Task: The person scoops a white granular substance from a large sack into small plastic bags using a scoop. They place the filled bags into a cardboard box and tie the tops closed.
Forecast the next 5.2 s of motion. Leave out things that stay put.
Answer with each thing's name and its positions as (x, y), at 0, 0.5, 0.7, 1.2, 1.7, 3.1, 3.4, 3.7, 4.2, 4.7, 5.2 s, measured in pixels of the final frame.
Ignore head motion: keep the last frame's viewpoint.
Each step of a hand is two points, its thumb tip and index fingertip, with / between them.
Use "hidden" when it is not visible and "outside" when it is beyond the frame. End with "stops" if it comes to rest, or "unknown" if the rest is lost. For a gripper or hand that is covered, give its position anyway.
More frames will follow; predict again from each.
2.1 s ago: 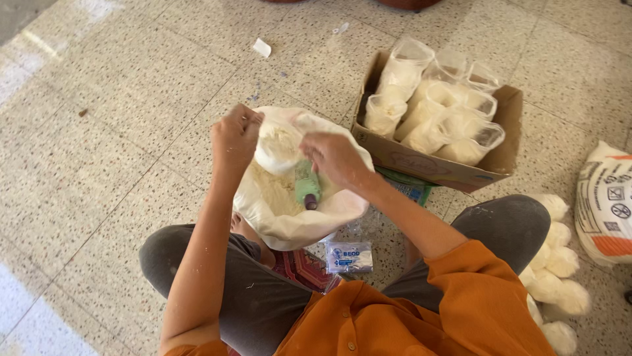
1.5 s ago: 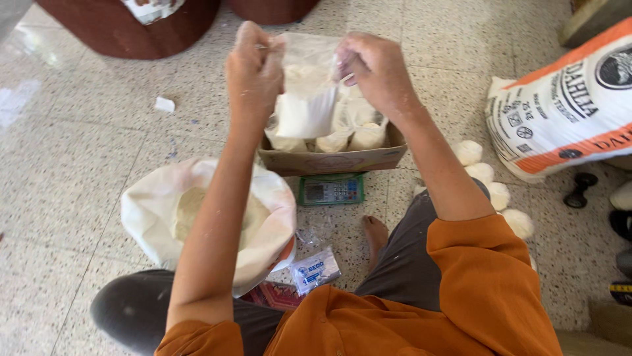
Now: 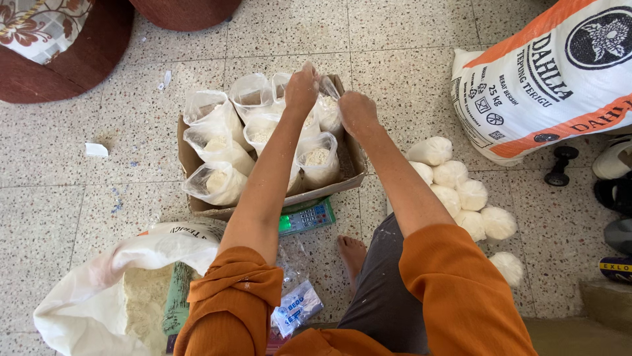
green scoop: (178, 302) (178, 302) (178, 302) (178, 302) (178, 302) (171, 296) (211, 265) (314, 157) (373, 92) (368, 90) (376, 84)
left hand: (319, 77)/(313, 72) (259, 130)/(252, 119) (195, 182)/(191, 170) (125, 285)/(121, 270) (105, 310)/(113, 292) (64, 303)/(76, 281) (66, 298)/(75, 272) (85, 287)/(91, 269) (98, 284)/(100, 265) (99, 282)/(101, 265) (94, 285)/(97, 267)
right hand: (347, 109)/(350, 107) (361, 97)/(354, 94) (359, 111)/(354, 107) (272, 180)/(272, 178) (193, 314)/(169, 316) (170, 314)/(174, 286) (226, 282)/(219, 259) (345, 180)/(339, 162) (394, 109)/(405, 81) (378, 110)/(383, 76) (397, 105)/(408, 80)

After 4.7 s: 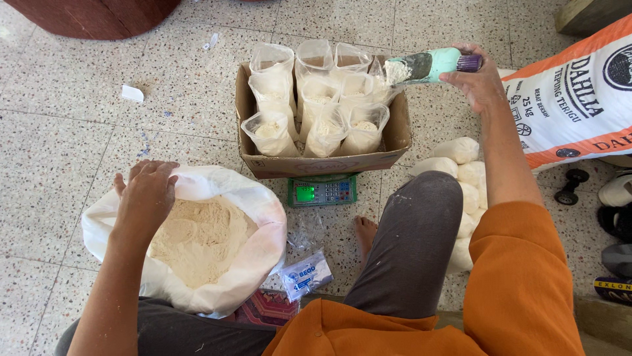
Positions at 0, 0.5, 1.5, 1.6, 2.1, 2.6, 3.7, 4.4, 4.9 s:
green scoop: (430, 66) (437, 63) (208, 211) stops
small plastic bag of flour: (363, 131) (363, 131) (363, 131) (363, 131) (363, 131) (363, 131) (385, 134) (384, 135) (341, 77)
left hand: (172, 180)/(175, 166) (169, 180)/(173, 166) (144, 168)/(135, 154) (136, 169)/(129, 155) (275, 190)/(273, 167) (383, 139)/(391, 131) (374, 138)/(368, 127) (377, 119)/(374, 121) (397, 93)/(414, 76)
right hand: (445, 78)/(455, 48) (463, 75)/(474, 58) (233, 230)/(229, 186) (258, 239)/(247, 200) (427, 171)/(418, 164) (433, 150)/(429, 140) (411, 139)/(411, 106) (404, 109)/(402, 113) (392, 54)/(379, 48)

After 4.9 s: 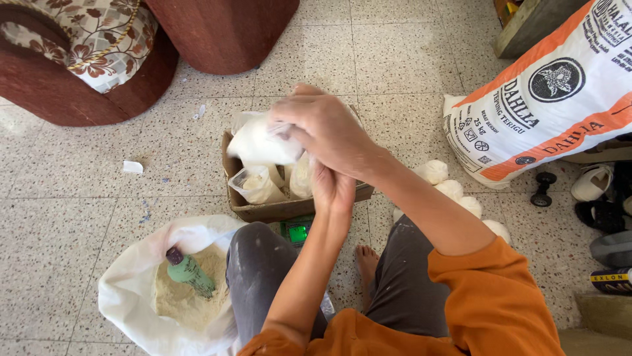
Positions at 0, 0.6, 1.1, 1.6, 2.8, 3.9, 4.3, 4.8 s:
small plastic bag of flour: (265, 141) (334, 170) (343, 166) (339, 178) stops
left hand: (315, 147)/(326, 131) (320, 155)/(332, 149) (331, 151)/(335, 148) (333, 163)/(329, 162) (326, 165)/(323, 156) (326, 167)/(321, 159) (336, 176)/(328, 171) (327, 173)/(327, 173)
right hand: (283, 127)/(271, 124) (337, 133)/(339, 134) (343, 140)/(350, 145) (339, 145)/(345, 150) (332, 165)/(334, 162) (332, 171)/(335, 169) (336, 167)/(335, 169) (339, 164)/(339, 166)

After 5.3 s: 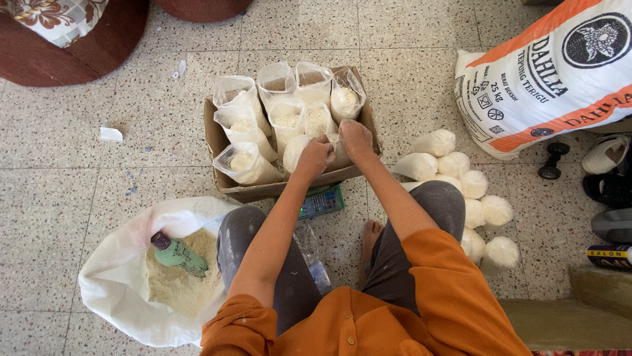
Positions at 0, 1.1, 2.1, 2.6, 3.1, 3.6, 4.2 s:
small plastic bag of flour: (338, 153) (339, 154) (338, 156) (339, 156) (339, 155) (337, 156) (476, 131)
left hand: (333, 154)/(331, 152) (334, 143)/(326, 133) (336, 145)/(335, 140) (332, 145)/(335, 139) (336, 146)/(333, 145) (306, 141)/(281, 124) (292, 142)/(287, 135)
right hand: (344, 132)/(343, 134) (337, 141)/(337, 137) (339, 142)/(339, 149) (340, 141)/(339, 144) (345, 142)/(345, 139) (340, 148)/(340, 142) (511, 141)/(521, 139)

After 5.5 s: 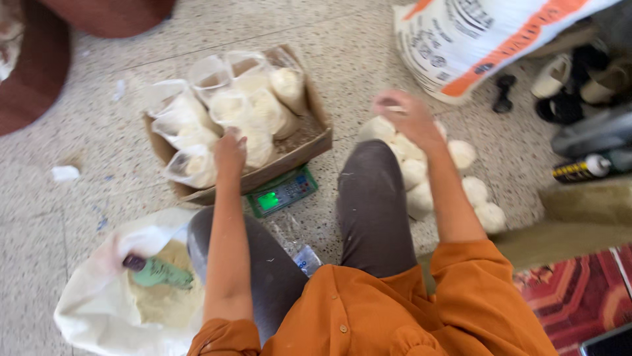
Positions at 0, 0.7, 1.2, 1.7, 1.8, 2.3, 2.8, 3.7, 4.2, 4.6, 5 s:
small plastic bag of flour: (255, 146) (257, 138) (266, 141) (271, 144) (269, 140) (165, 131) (242, 200) (270, 144) stops
left hand: (245, 137)/(236, 130) (231, 142)/(236, 137) (263, 159)/(248, 132) (260, 139)/(259, 139) (255, 132)/(259, 135) (237, 131)/(246, 113) (226, 156)/(224, 141) (259, 127)/(267, 131) (264, 127)/(261, 119) (264, 133)/(253, 125) (268, 134)/(253, 122)
right hand: (380, 113)/(379, 106) (277, 135)/(286, 130) (290, 145)/(281, 115) (278, 128)/(290, 128) (272, 118)/(285, 125) (177, 114)/(168, 111) (239, 131)/(236, 132) (265, 123)/(275, 123) (266, 125)/(265, 124) (268, 137)/(267, 131) (266, 127)/(268, 125)

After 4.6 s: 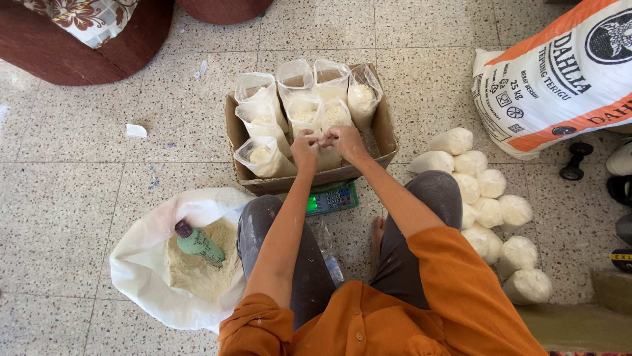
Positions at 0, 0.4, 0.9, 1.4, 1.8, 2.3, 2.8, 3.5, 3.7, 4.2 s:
left hand: (321, 141)/(312, 132) (325, 143)/(314, 129) (318, 144)/(313, 133) (328, 147)/(323, 146) (321, 159)/(321, 158) (320, 139)/(318, 144) (321, 144)/(318, 142) (321, 147)/(310, 136) (320, 146)/(312, 138) (321, 148)/(322, 146)
right hand: (324, 145)/(326, 140) (325, 136)/(327, 135) (324, 145)/(326, 144) (330, 145)/(330, 144) (334, 136)/(335, 138) (323, 146)/(326, 141) stops

